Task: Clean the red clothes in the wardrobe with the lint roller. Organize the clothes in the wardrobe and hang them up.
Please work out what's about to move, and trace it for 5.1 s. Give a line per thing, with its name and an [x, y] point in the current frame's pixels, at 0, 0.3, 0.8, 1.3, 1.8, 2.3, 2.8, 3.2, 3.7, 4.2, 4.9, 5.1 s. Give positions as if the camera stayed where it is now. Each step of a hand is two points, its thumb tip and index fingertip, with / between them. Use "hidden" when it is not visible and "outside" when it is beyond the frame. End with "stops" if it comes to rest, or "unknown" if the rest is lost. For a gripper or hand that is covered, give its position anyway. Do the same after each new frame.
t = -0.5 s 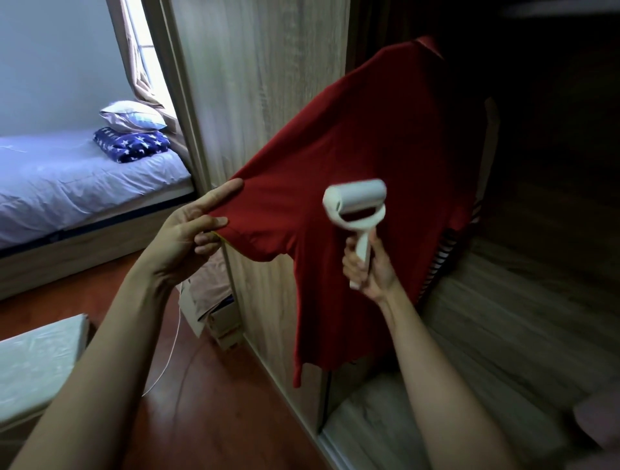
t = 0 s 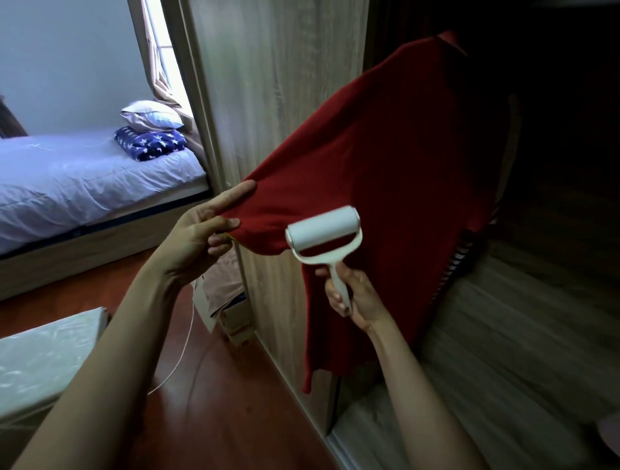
white lint roller: hidden hidden [417, 294] [487, 380] outside hidden hidden hidden hidden hidden hidden hidden
red polo shirt: hidden hidden [432, 211] [412, 86] stops

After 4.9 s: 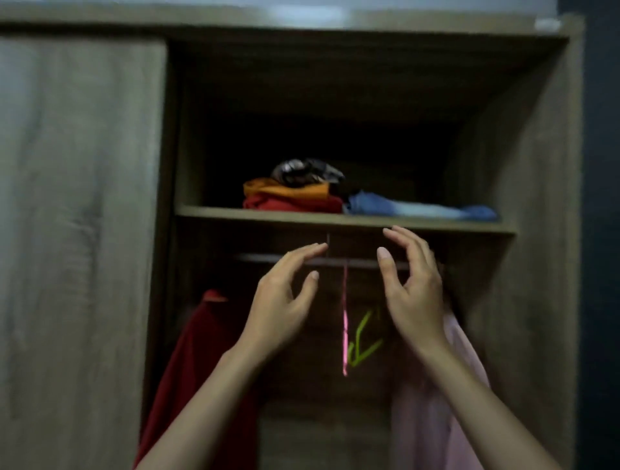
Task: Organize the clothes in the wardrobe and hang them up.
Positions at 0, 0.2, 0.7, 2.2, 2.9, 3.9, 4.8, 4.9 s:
black-and-white patterned garment: [306, 172] [306, 172] [304, 169] [303, 169] [331, 145] [436, 175] [438, 186] [438, 185]
left hand: [314, 274]/[324, 246] [288, 195]/[289, 169] [293, 161]/[288, 146] [292, 151]/[286, 151] [325, 138]/[321, 105] [413, 190]/[434, 146] [429, 175]/[417, 147] [423, 181]/[421, 144]
right hand: [385, 250]/[384, 232] [348, 184]/[350, 168] [318, 157]/[319, 157] [319, 156]/[322, 158] [349, 156]/[354, 128] [442, 189]/[453, 152] [451, 196]/[459, 168] [451, 195]/[459, 167]

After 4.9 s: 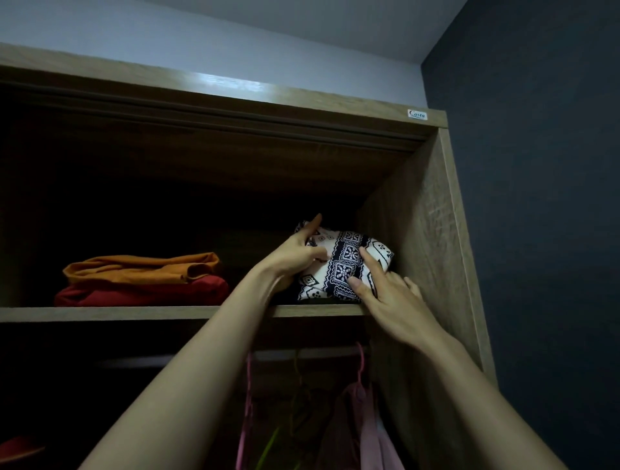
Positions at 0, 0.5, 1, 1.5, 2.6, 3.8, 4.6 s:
black-and-white patterned garment: [342, 264] [337, 264] [307, 264] [307, 264] [307, 264] [307, 264] hidden
orange T-shirt: [141, 268] [141, 268] [141, 268] [188, 267] [200, 240] [152, 312] outside
left hand: [328, 259]/[323, 218] [322, 263]/[320, 240] [220, 256]/[234, 218] [117, 261]/[125, 249] [123, 209]/[125, 173] outside outside
right hand: [354, 276]/[361, 244] [351, 278]/[357, 255] [322, 260]/[324, 239] [160, 266]/[176, 239] [178, 235]/[207, 211] [91, 344]/[139, 293] outside

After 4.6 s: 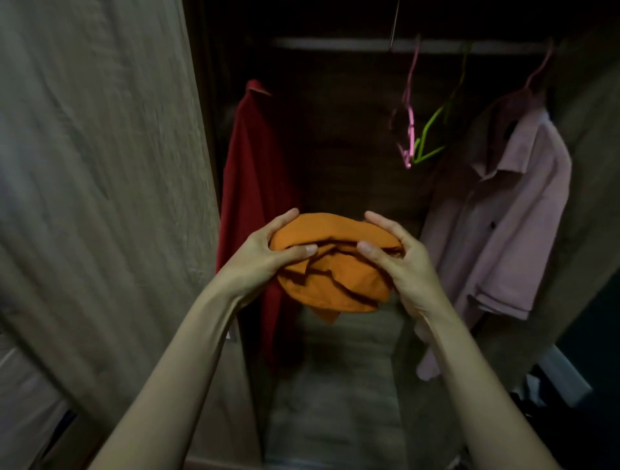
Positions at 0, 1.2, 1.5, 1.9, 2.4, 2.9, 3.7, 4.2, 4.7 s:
orange T-shirt: [334, 264] [352, 264] [351, 266] [351, 271] [336, 257] [346, 276] [361, 294] [371, 314] [370, 304]
left hand: [323, 251]/[302, 209] [312, 238]/[311, 211] [321, 231]/[321, 223] [318, 224]/[322, 241] [314, 215]/[327, 226] [323, 223]/[330, 235] [319, 235]/[320, 244] [351, 286]/[347, 296] [343, 225]/[333, 242]
right hand: [360, 245]/[362, 216] [394, 204]/[374, 223] [397, 205]/[378, 230] [387, 211]/[370, 224] [355, 242]/[365, 220] [387, 230]/[372, 232] [428, 182]/[405, 192] [410, 191]/[391, 202] [450, 206]/[436, 226]

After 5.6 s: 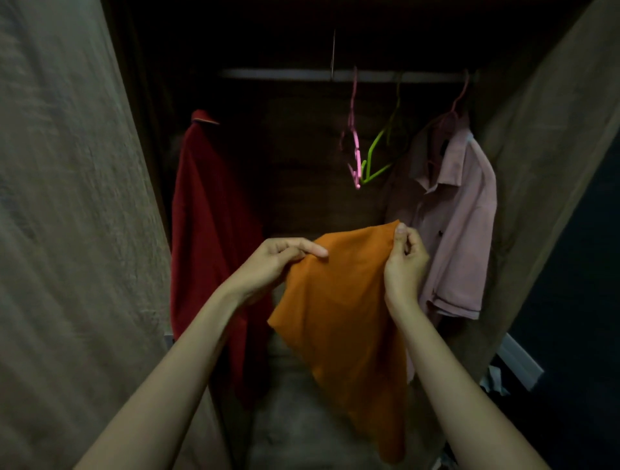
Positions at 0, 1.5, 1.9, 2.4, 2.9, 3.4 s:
orange T-shirt: [347, 315] [310, 315] [319, 336] [328, 325] [299, 290] [272, 273]
pink plastic hanger: [355, 143] [355, 143] [355, 143] [355, 143] [351, 111] [350, 136]
left hand: [303, 250]/[327, 255] [283, 213]/[290, 203] [285, 229]/[279, 213] [251, 245]/[297, 229] [279, 224]/[301, 183] [255, 202]/[275, 160]
right hand: [402, 226]/[388, 239] [359, 256]/[350, 259] [359, 218]/[348, 231] [377, 195]/[367, 216] [350, 116]/[344, 109] [353, 154]/[355, 154]

